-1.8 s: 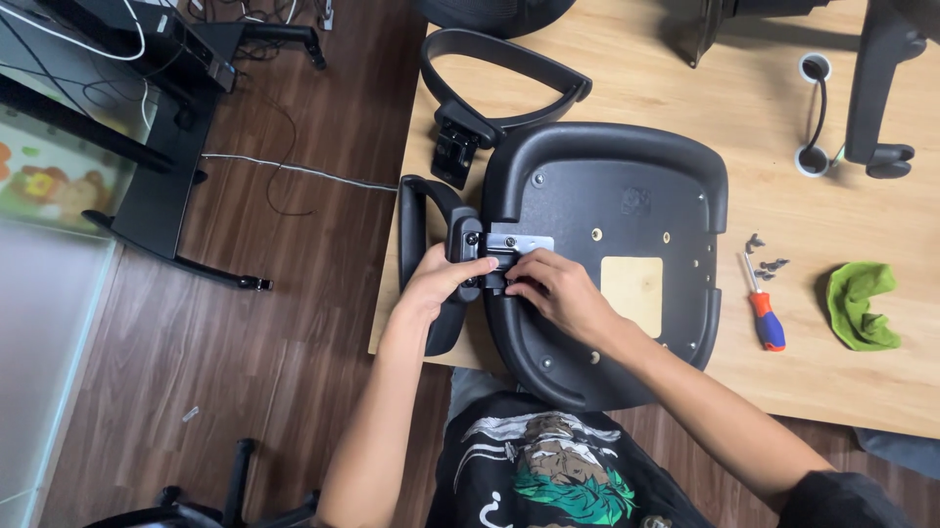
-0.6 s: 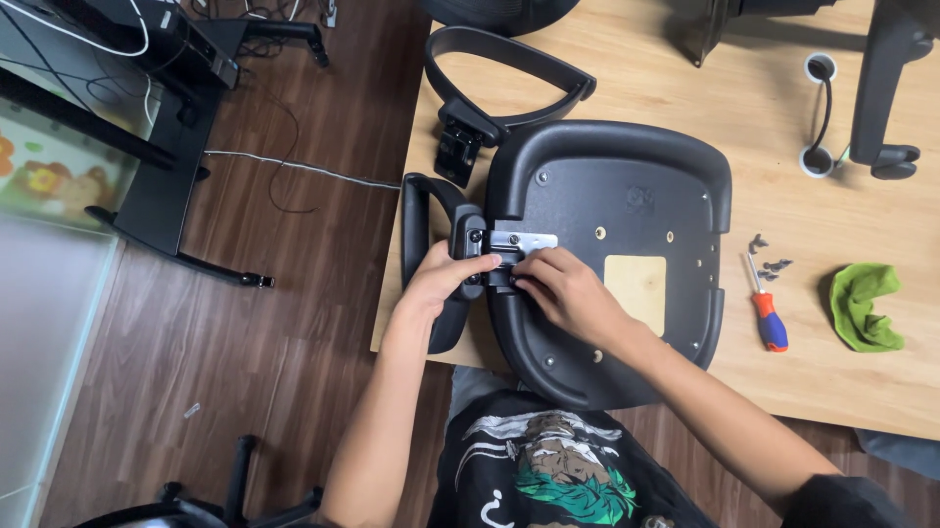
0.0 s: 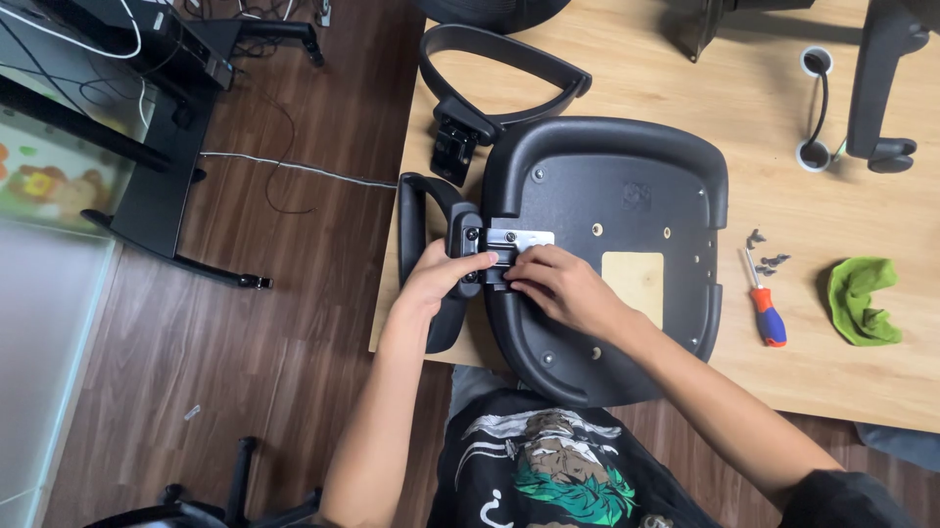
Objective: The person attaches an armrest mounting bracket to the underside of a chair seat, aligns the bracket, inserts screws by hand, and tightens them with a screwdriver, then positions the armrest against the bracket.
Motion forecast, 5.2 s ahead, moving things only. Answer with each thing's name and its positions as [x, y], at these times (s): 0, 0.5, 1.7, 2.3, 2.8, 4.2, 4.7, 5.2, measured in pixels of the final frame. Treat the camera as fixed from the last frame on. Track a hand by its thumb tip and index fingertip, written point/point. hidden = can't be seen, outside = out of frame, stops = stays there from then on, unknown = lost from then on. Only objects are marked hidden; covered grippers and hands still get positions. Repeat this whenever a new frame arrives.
small dark screw: hidden hidden hidden hidden [750, 247] [553, 252] stops
right hand: [515, 290]/[516, 274] [517, 285]/[516, 273] [553, 259]/[557, 256] [755, 235]/[765, 232] [750, 245]/[763, 247] [558, 262]/[558, 249] [564, 265]/[559, 242] [555, 269]/[565, 245]

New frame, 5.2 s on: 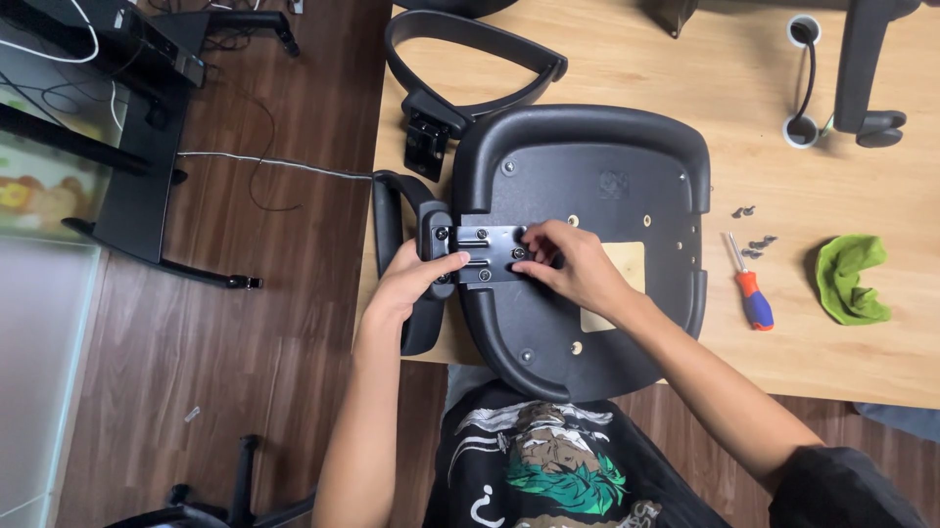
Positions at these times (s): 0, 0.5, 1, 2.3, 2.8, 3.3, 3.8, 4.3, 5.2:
black loop armrest with metal bracket: [419, 249] [419, 249] [419, 250] [432, 245] [457, 235] [457, 235] [457, 235] [457, 235] [412, 248]
small dark screw: [519, 254] [520, 253] [520, 254] [626, 216] [745, 228] hidden hidden hidden hidden
small dark screw: hidden hidden hidden hidden hidden hidden [726, 210] [675, 202] [515, 245]
left hand: [466, 259]/[463, 245] [465, 259]/[463, 245] [465, 259]/[463, 245] [508, 214]/[493, 174] [603, 235]/[606, 214] [636, 266]/[641, 255] [633, 266]/[637, 256] [639, 261]/[644, 252] [460, 232]/[445, 200]
right hand: [518, 268]/[528, 243] [523, 265]/[527, 249] [519, 266]/[526, 249] [627, 224]/[631, 213] [740, 232]/[744, 229] [734, 235]/[737, 226] [732, 212]/[734, 206] [682, 196]/[682, 190] [520, 255]/[521, 239]

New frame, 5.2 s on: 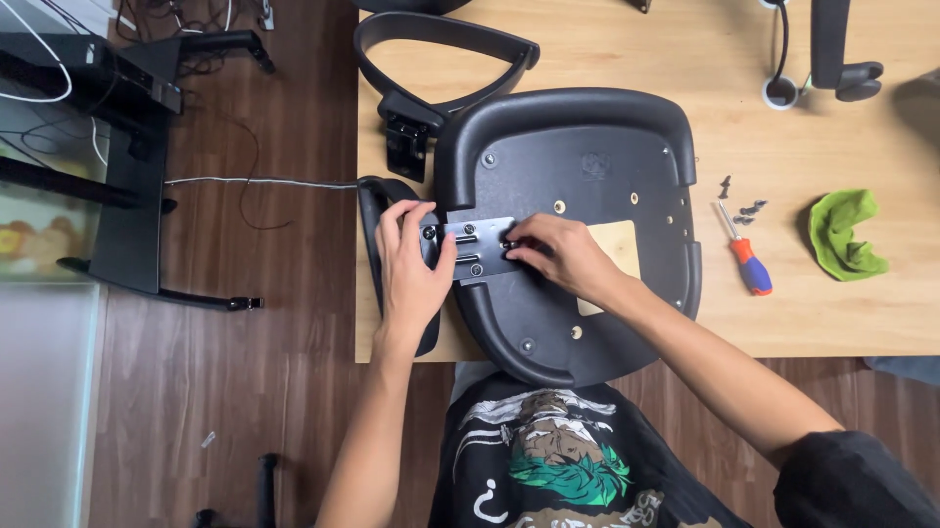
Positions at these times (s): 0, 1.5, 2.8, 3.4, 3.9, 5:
right hand: [512, 255]/[512, 239] [507, 262]/[505, 246] [507, 265]/[525, 256] [513, 262]/[510, 244] [513, 260]/[510, 244] [507, 257]/[527, 249]

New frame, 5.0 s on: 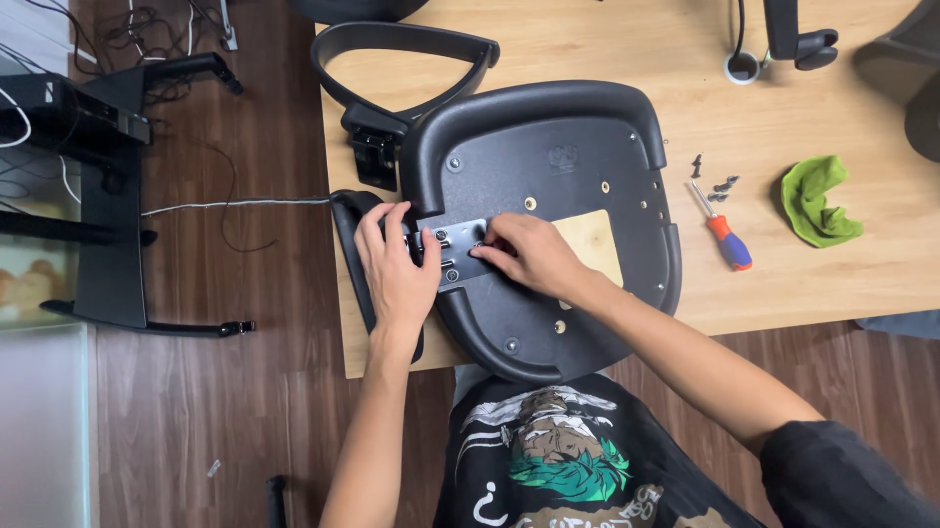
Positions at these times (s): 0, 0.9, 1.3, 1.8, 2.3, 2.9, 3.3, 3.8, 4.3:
black chair seat: [540, 229] [540, 229] [540, 229] [540, 229] [540, 229] [540, 229] [540, 229] [540, 229] [461, 253]
black loop armrest with metal bracket: [376, 267] [398, 273] [398, 273] [398, 273] [398, 273] [398, 273] [398, 273] [398, 273] [303, 293]
black loop armrest with metal bracket: [395, 92] [395, 92] [395, 92] [407, 116] [371, 87] [599, 39] [761, 140] [766, 202] [749, 201]
small dark screw: [452, 274] [452, 274] [452, 274] [452, 274] [452, 274] [452, 274] [415, 291] [379, 307] [352, 318]
small dark screw: [479, 245] [489, 256] [489, 256] [489, 256] [489, 256] [489, 256] [447, 269] [408, 281] [380, 290]
left hand: [428, 232]/[406, 205] [472, 123]/[476, 109] [421, 105]/[421, 93] [407, 155]/[411, 139] [358, 145]/[362, 111] [575, 81]/[578, 64] [710, 186]/[721, 169] [755, 115]/[756, 96] [632, 196]/[617, 193]
right hand: [477, 255]/[496, 245] [584, 235]/[581, 236] [547, 202]/[544, 203] [480, 183]/[481, 181] [489, 173]/[488, 171] [606, 78]/[612, 60] [744, 114]/[713, 134] [784, 175]/[758, 173] [806, 198]/[768, 190]

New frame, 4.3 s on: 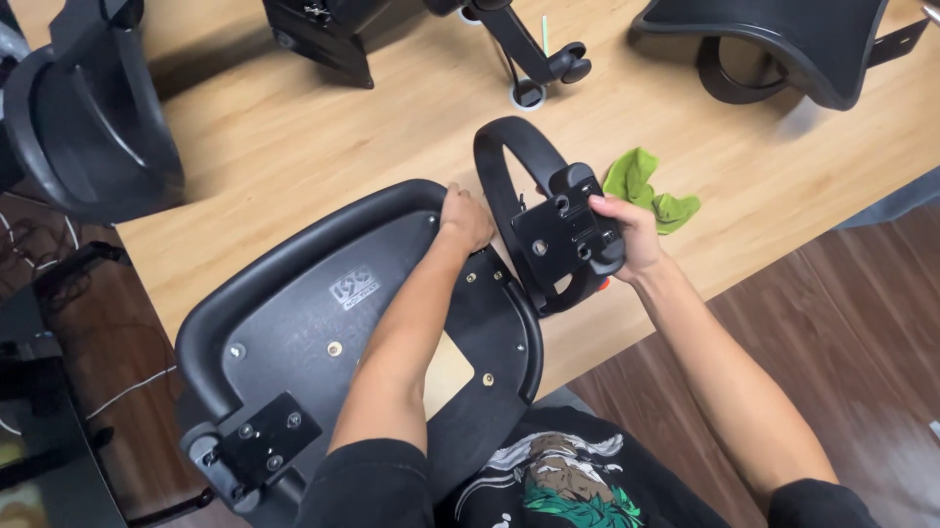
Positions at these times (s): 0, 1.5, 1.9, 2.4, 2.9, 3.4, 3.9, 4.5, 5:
black chair seat: [360, 345] [347, 386] [335, 390] [318, 394] [292, 390] [284, 422] [309, 400] [319, 399] [368, 361]
black loop armrest with metal bracket: [217, 462] [190, 519] [179, 514] [159, 516] [140, 519] [125, 482] [176, 457] [191, 452] [254, 423]
black loop armrest with metal bracket: [551, 217] [522, 271] [513, 295] [496, 278] [496, 285] [528, 246] [484, 279] [460, 307] [470, 303]
small dark screw: [275, 462] hidden hidden hidden hidden hidden [198, 468] [212, 463] [256, 434]
small dark screw: [294, 419] [237, 486] hidden hidden hidden hidden [221, 442] [232, 435] [275, 409]
left hand: [487, 222]/[478, 221] [485, 217]/[458, 224] [503, 226]/[474, 230] [480, 321]/[448, 266] [458, 323]/[450, 278] [383, 232]/[385, 246] [359, 215]/[371, 229] [369, 230]/[368, 230] [225, 360]/[187, 342]
right hand: [596, 195]/[564, 198] [521, 241]/[502, 246] [493, 268]/[485, 250] [487, 278]/[475, 252] [505, 285]/[480, 262] [571, 237]/[544, 223] [483, 320]/[470, 291] [439, 338]/[427, 311] [454, 320]/[449, 297]

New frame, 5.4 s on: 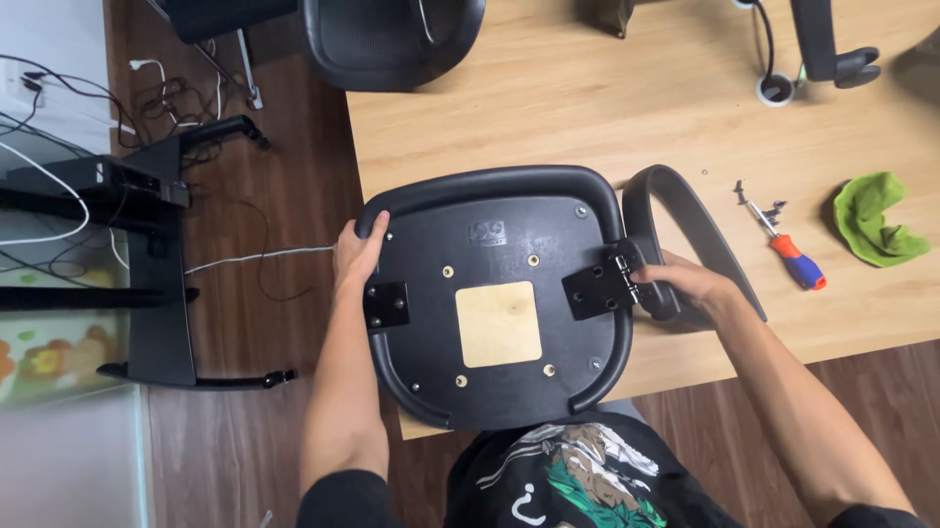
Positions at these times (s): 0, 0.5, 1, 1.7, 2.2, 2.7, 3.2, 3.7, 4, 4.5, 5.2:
black chair seat: [495, 295] [506, 289] [559, 271] [557, 268] [581, 282] [565, 275] [564, 270] [561, 268] [552, 268] [543, 267] [528, 267]
black loop armrest with metal bracket: [370, 308] [353, 308] [385, 306] [402, 284] [417, 304] [393, 286] [394, 277] [393, 274] [392, 282] [394, 294] [391, 320]
black loop armrest with metal bracket: [673, 257] [689, 234] [754, 218] [727, 234] [737, 248] [744, 256] [734, 258] [831, 247] outside [895, 312] [845, 293]
small dark screw: [376, 321] [383, 323] [393, 326] [404, 305] [424, 320] [419, 310] [416, 302] [415, 296] [419, 305] [427, 317] hidden
small dark screw: [399, 304] [377, 302] [426, 292] [434, 278] [451, 296] [445, 287] [444, 280] [443, 276] [446, 284] [453, 295] hidden
left hand: [387, 213]/[371, 231] [356, 190]/[343, 217] [396, 164]/[371, 194] [423, 150]/[380, 160] [525, 161]/[494, 98] [715, 169]/[733, 126] [713, 162]/[733, 137] [717, 163]/[735, 134] [706, 169]/[718, 147] [692, 172]/[695, 156] [664, 168]/[661, 148]
right hand: [636, 276]/[622, 255] [706, 225]/[671, 215] [779, 204]/[739, 190] [742, 221]/[709, 217] [753, 243]/[713, 228] [759, 255]/[714, 239] [749, 250]/[713, 245] [921, 220]/[837, 198] outside [855, 310]/[848, 281] [781, 314]/[805, 277]

